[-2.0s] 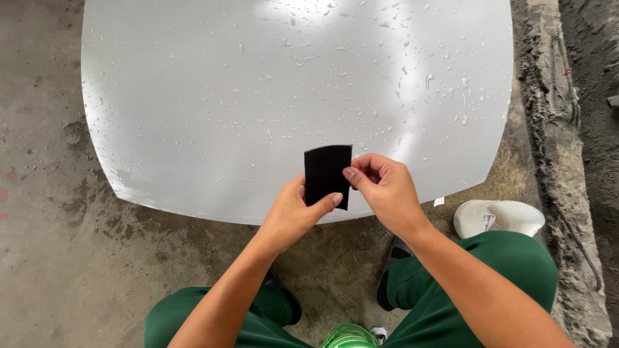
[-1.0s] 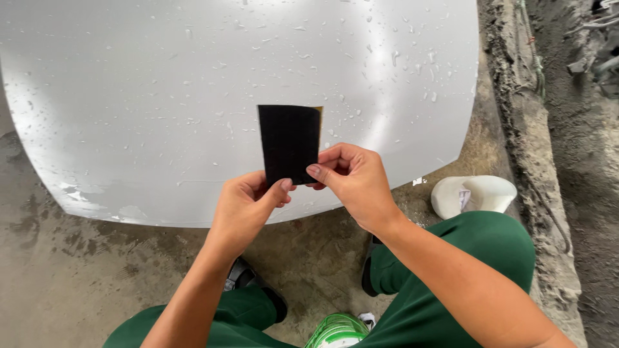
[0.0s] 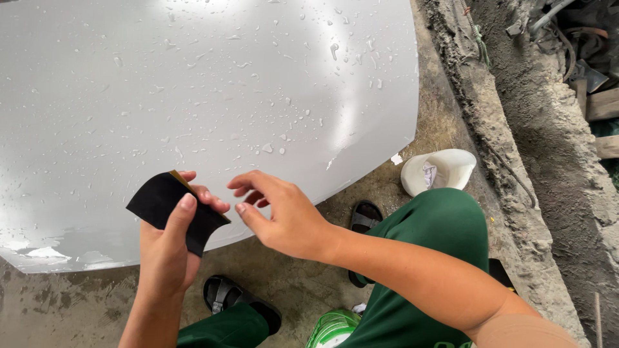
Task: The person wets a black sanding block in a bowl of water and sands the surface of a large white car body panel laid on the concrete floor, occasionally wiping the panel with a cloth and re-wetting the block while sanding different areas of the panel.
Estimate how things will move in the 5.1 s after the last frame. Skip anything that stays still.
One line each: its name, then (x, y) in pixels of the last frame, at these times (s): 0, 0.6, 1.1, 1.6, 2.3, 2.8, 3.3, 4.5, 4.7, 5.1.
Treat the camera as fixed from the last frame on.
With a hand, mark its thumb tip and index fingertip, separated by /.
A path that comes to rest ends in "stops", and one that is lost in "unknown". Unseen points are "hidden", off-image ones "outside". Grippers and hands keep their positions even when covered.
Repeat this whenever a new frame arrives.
black sanding block: (178, 212) (301, 179) (377, 206) (449, 128) (418, 90) (438, 97) (466, 142) (334, 106) (343, 107) (314, 96)
left hand: (188, 199)/(190, 178) (311, 186)/(308, 172) (386, 193)/(384, 190) (446, 119)/(455, 126) (410, 53)/(417, 64) (366, 129)/(369, 97) (406, 142)/(405, 105) (215, 217)/(203, 185) (221, 210)/(201, 181) (243, 221)/(244, 187)
right hand: (235, 205)/(225, 185) (435, 170)/(428, 172) (427, 152)/(424, 155) (459, 121)/(448, 122) (427, 59)/(412, 66) (440, 72)/(433, 81) (473, 126)/(463, 116) (364, 105)/(356, 79) (337, 100)/(328, 70) (316, 106)/(299, 67)

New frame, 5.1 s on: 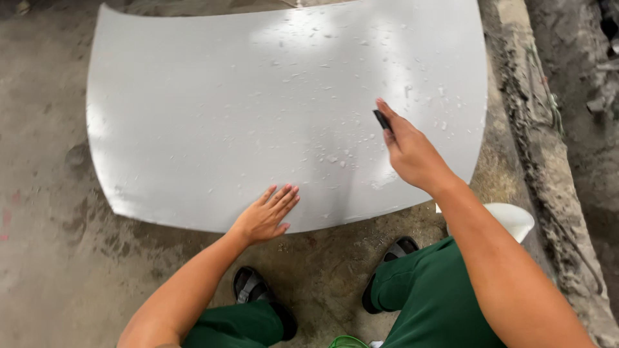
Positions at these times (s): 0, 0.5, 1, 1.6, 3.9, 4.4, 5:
black sanding block: (385, 124) (402, 115) (423, 112) (444, 108) hidden (458, 126) (443, 133)
left hand: (289, 224)/(298, 194) (395, 207)/(399, 179) (449, 206)/(450, 200) (375, 216)/(391, 185) (313, 273)/(317, 240) (316, 280)/(323, 247) (280, 212)/(250, 186)
right hand: (385, 132)/(378, 97) (401, 128)/(399, 92) (423, 119)/(422, 85) (443, 117)/(447, 80) unknown

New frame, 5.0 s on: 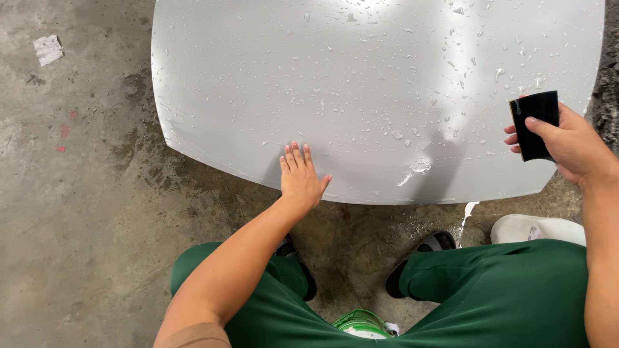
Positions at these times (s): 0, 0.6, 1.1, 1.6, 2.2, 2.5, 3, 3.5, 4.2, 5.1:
black sanding block: (536, 126) (540, 129) (537, 137) (552, 131) (550, 100) (554, 101) (562, 106) (596, 98) outside (460, 171)
left hand: (329, 176)/(305, 145) (364, 196)/(354, 163) (355, 233)/(373, 206) (351, 213)/(352, 172) (352, 192)/(372, 166) (372, 187)/(394, 164) (442, 177)/(457, 152) (434, 155)/(444, 145) (361, 192)/(358, 175) (357, 228)/(365, 193)
right hand: (528, 120)/(523, 106) (534, 119)/(527, 110) (550, 121)/(538, 115) (543, 117)/(562, 115) (541, 104)/(554, 106) (545, 104)/(557, 105) (551, 109)/(565, 111) (582, 97)/(593, 107) outside (444, 167)/(476, 162)

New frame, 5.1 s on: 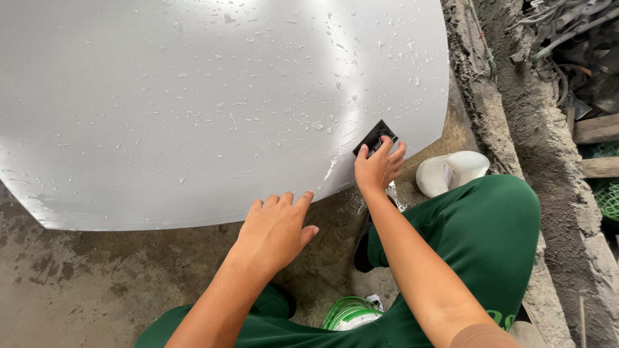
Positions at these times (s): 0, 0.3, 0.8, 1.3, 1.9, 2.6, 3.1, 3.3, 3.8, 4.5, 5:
black sanding block: (376, 141) (372, 143) (383, 131) (434, 100) (430, 101) (419, 110) (405, 123) (362, 154) (423, 113) (427, 113) (398, 119)
left hand: (313, 231)/(307, 194) (316, 233)/(311, 196) (321, 238)/(319, 197) (322, 268)/(320, 221) (326, 268)/(329, 227) (337, 243)/(339, 224) (343, 243)/(344, 226) (350, 252)/(350, 223) (348, 279)/(345, 226) (294, 223)/(280, 181) (291, 258)/(291, 231)
right hand: (363, 143)/(386, 130) (361, 131)/(387, 111) (370, 118)/(398, 109) (426, 84)/(449, 81) (423, 89)/(444, 85) (409, 98)/(431, 90) (394, 112)/(418, 103) (351, 146)/(376, 130) (415, 99)/(438, 94) (417, 96)/(439, 93) (384, 108)/(407, 100)

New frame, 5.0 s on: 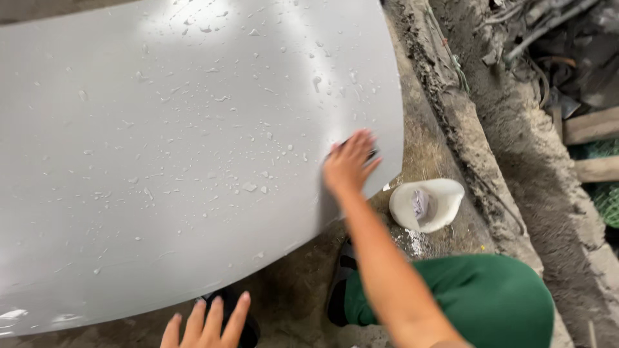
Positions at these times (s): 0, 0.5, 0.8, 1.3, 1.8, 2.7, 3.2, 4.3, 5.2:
black sanding block: (354, 153) (347, 178) (405, 113) (338, 194) (405, 121) (364, 158) (396, 116) (340, 203) (313, 207)
left hand: (243, 333)/(244, 298) (270, 344)/(272, 316) (266, 342)/(267, 312) (264, 228)/(270, 165) (268, 224)/(272, 169) (240, 180)/(231, 146) stops
right hand: (337, 144)/(362, 131) (335, 167)/(361, 150) (394, 104)/(417, 94) (326, 188)/(351, 167) (394, 110)/(416, 99) (347, 150)/(371, 134) (383, 106)/(406, 95) (328, 192)/(354, 173) (300, 201)/(326, 179)

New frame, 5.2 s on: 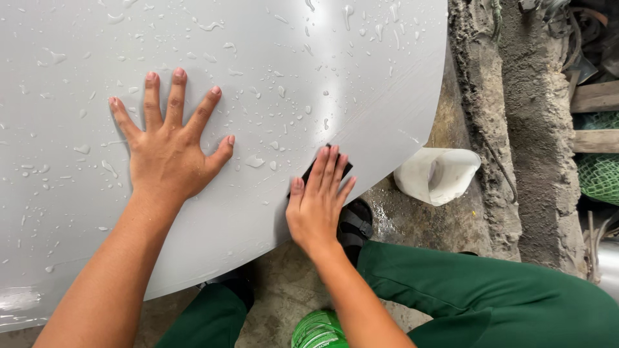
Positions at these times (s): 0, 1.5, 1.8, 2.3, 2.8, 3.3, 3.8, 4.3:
black sanding block: (321, 174) (218, 217) (311, 166) (232, 204) (294, 192) (89, 242) (31, 256) (64, 249)
left hand: (230, 139)/(217, 92) (225, 115)/(227, 80) (206, 112)/(214, 80) (201, 111)/(210, 78) outside outside (89, 235)/(14, 230) (84, 237)/(15, 244)
right hand: (305, 166)/(338, 141) (214, 254)/(197, 222) (299, 196)/(288, 160) (234, 240)/(207, 212) (289, 220)/(270, 187) (85, 277)/(51, 239) (205, 189)/(171, 147) (69, 205)/(20, 187)

